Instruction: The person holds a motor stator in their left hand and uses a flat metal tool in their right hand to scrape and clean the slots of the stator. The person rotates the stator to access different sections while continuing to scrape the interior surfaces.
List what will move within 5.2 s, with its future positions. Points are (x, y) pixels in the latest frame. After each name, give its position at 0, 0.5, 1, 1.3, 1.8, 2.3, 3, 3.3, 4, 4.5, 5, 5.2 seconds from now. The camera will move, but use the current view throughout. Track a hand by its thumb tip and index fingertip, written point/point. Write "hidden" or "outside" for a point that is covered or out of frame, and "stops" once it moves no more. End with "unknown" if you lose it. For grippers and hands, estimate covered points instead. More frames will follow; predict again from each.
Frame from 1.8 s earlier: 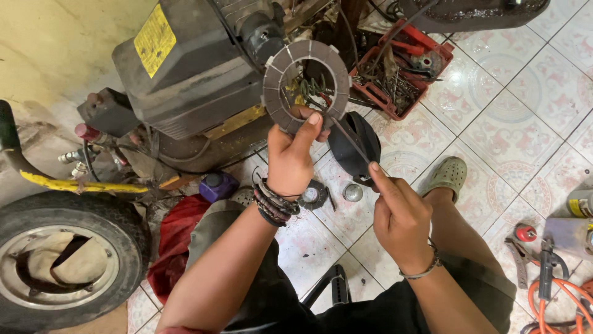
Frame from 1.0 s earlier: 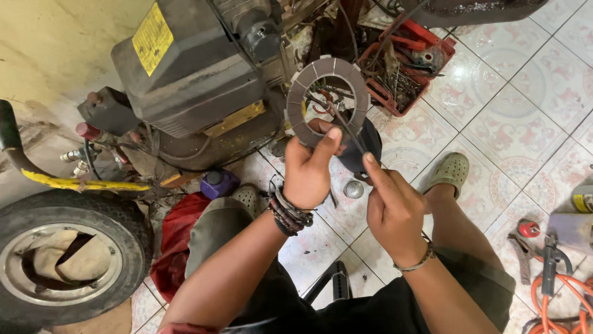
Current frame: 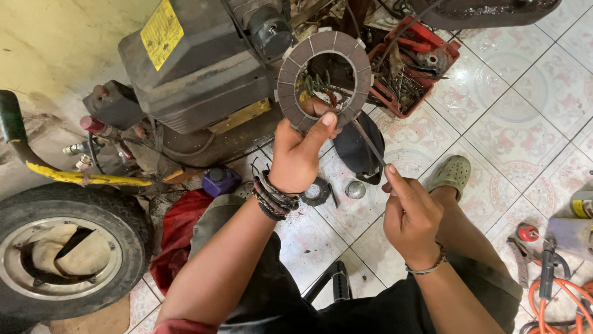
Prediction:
grooved ring-shaped clutch plate: (323, 81) (320, 81) (320, 84) (325, 90) (321, 86) (340, 94) (359, 110) (357, 108) (367, 125) (361, 113) (389, 139) (390, 136)
flat metal hacksaw blade: (374, 151) (371, 152) (368, 151) (369, 150) (367, 148) (406, 150) (408, 152) (384, 149) (384, 148) (425, 139) (434, 144) (432, 146)
left hand: (329, 114)/(335, 114) (327, 112)/(332, 112) (328, 114)/(333, 116) (333, 120)/(339, 121) (329, 114)/(338, 117) (342, 127)/(345, 131) (357, 140)/(358, 143) (354, 138)/(356, 141) (357, 140)/(351, 139) (359, 140)/(360, 144) (383, 155)/(384, 162) (385, 159)/(388, 165)
right hand: (403, 188)/(390, 168) (400, 189)/(387, 169) (398, 188)/(383, 167) (396, 186)/(382, 164) (394, 185)/(380, 163) (411, 177)/(410, 155) (418, 179)/(415, 161) (409, 180)/(396, 161) (404, 176)/(392, 154) (419, 170)/(431, 142) (422, 164)/(448, 134) (421, 162)/(447, 136)

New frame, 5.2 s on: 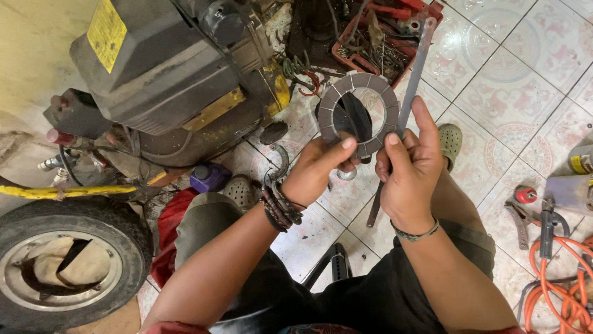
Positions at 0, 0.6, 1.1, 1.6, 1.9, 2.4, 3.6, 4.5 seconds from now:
grooved ring-shaped clutch plate: (359, 115) (322, 94) (304, 88) (315, 93) (310, 93) (295, 85) (279, 75) (308, 88)
flat metal hacksaw blade: (403, 121) (386, 109) (342, 123) (341, 126) (339, 127) (333, 127) (339, 130) (341, 128)
left hand: (353, 140)/(360, 146) (333, 129)/(337, 125) (319, 124)/(321, 117) (327, 129)/(330, 122) (325, 128)/(327, 120) (309, 120)/(314, 116) (295, 114)/(299, 106) (321, 124)/(326, 118)
right hand: (393, 139)/(418, 108) (380, 143)/(393, 110) (366, 155)/(350, 132) (366, 157)/(347, 133) (365, 157)/(346, 134) (362, 159)/(343, 136) (369, 162)/(351, 139) (366, 158)/(350, 136)

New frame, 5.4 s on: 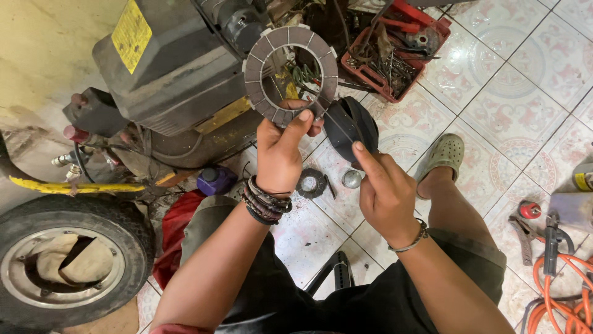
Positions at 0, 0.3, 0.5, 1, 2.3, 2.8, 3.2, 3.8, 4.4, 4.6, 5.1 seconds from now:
grooved ring-shaped clutch plate: (291, 76) (299, 82) (311, 90) (315, 90) (305, 82) (310, 81) (309, 83) (307, 80) (308, 83) (317, 89) (301, 86)
left hand: (306, 112)/(311, 106) (314, 117)/(317, 112) (325, 125)/(328, 118) (331, 124)/(333, 119) (318, 121)/(324, 119) (322, 121)/(327, 115) (323, 122)/(326, 114) (321, 117)/(325, 114) (321, 117)/(326, 117) (330, 124)/(335, 122) (318, 117)/(323, 117)

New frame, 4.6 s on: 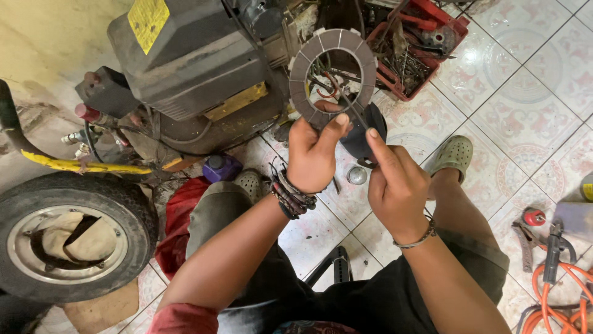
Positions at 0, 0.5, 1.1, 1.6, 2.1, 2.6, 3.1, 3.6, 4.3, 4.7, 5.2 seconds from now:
grooved ring-shaped clutch plate: (332, 79) (316, 75) (330, 84) (323, 78) (327, 82) (337, 87) (340, 89) (341, 90) (319, 80) (337, 93) (331, 88)
left hand: (342, 116)/(347, 113) (331, 108)/(336, 108) (343, 118)/(347, 117) (337, 111)/(341, 111) (339, 112)/(343, 116) (348, 119)/(352, 121) (346, 121)/(352, 121) (349, 123)/(355, 125) (333, 113)/(339, 117) (345, 126)/(350, 125) (342, 120)/(347, 124)

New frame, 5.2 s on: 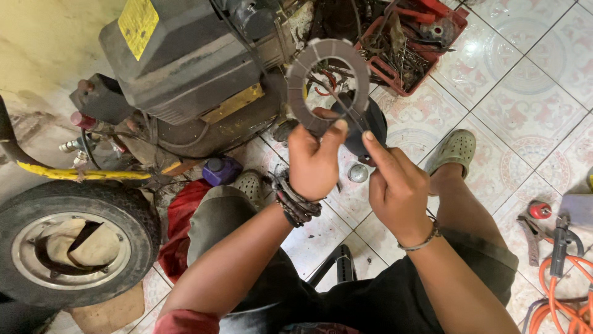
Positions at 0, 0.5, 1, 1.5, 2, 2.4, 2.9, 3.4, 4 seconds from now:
grooved ring-shaped clutch plate: (327, 87) (299, 71) (296, 56) (356, 98) (371, 113) (340, 81) (339, 82) (341, 90) (322, 79)
flat metal hacksaw blade: (360, 128) (356, 132) (374, 132) (373, 126) (375, 124) (376, 120) (370, 121) (365, 122) (358, 123)
left hand: (339, 120)/(345, 124) (317, 107)/(322, 107) (307, 97)/(313, 98) (338, 120)/(334, 115) (347, 126)/(342, 116) (341, 118)/(348, 115) (344, 117)/(349, 114) (349, 123)/(355, 125) (333, 113)/(340, 114)
right hand: (386, 162)/(367, 136) (389, 165)/(366, 141) (400, 164)/(384, 143) (401, 154)/(383, 133) (401, 156)/(386, 133) (399, 153)/(385, 128) (395, 155)/(378, 128) (388, 157)/(369, 128) (386, 161)/(366, 134)

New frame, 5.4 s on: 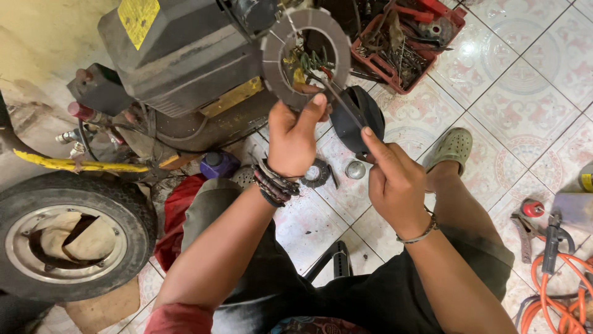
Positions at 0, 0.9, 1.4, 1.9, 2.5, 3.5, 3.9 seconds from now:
grooved ring-shaped clutch plate: (306, 59) (272, 40) (317, 54) (350, 74) (323, 62) (318, 69) (261, 33)
flat metal hacksaw blade: (357, 122) (371, 119) (379, 116) (376, 118) (369, 117) (358, 119) (366, 123)
left hand: (318, 96)/(324, 93) (290, 77)/(296, 74) (322, 94)/(328, 90) (340, 103)/(342, 102) (329, 100)/(333, 96) (327, 101)/(333, 100) (278, 73)/(284, 77)
right hand: (385, 156)/(365, 132) (397, 154)/(378, 129) (401, 151)/(389, 125) (401, 150)/(387, 129) (394, 153)/(379, 127) (384, 153)/(364, 126) (392, 158)/(377, 131)

